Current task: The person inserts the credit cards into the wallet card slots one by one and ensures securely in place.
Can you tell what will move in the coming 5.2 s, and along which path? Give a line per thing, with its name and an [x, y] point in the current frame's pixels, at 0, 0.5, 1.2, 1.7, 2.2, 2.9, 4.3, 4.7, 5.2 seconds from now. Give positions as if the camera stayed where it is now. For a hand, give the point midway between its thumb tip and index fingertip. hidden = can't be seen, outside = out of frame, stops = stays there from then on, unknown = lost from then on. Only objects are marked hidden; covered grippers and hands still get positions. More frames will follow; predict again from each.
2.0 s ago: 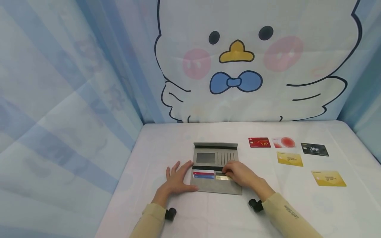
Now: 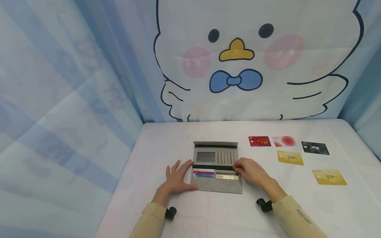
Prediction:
right hand: [235, 169] [234, 169] [238, 166] [244, 165] [255, 162] [277, 163] [324, 167] [323, 169] [327, 172]

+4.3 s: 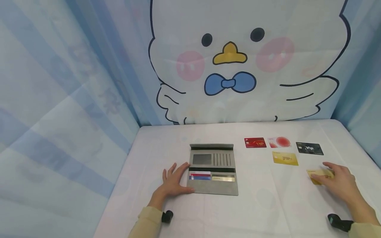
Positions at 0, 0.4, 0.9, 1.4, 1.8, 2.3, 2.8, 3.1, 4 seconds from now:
gold VIP card: [324, 177] [323, 176] [323, 176] [323, 178] [323, 181] [323, 183] [321, 181] [311, 176] [282, 168]
right hand: [318, 167] [318, 169] [322, 172] [321, 174] [324, 175] [324, 175] [320, 171] [309, 165] [281, 160]

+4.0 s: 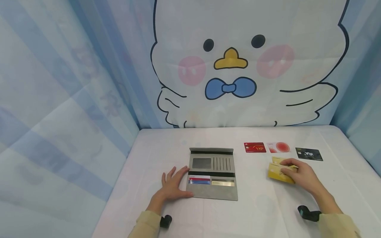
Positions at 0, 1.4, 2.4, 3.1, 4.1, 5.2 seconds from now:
gold VIP card: [282, 173] [263, 168] [249, 170] [244, 171] [234, 170] [223, 171]
right hand: [280, 166] [260, 162] [247, 163] [242, 164] [232, 162] [222, 165]

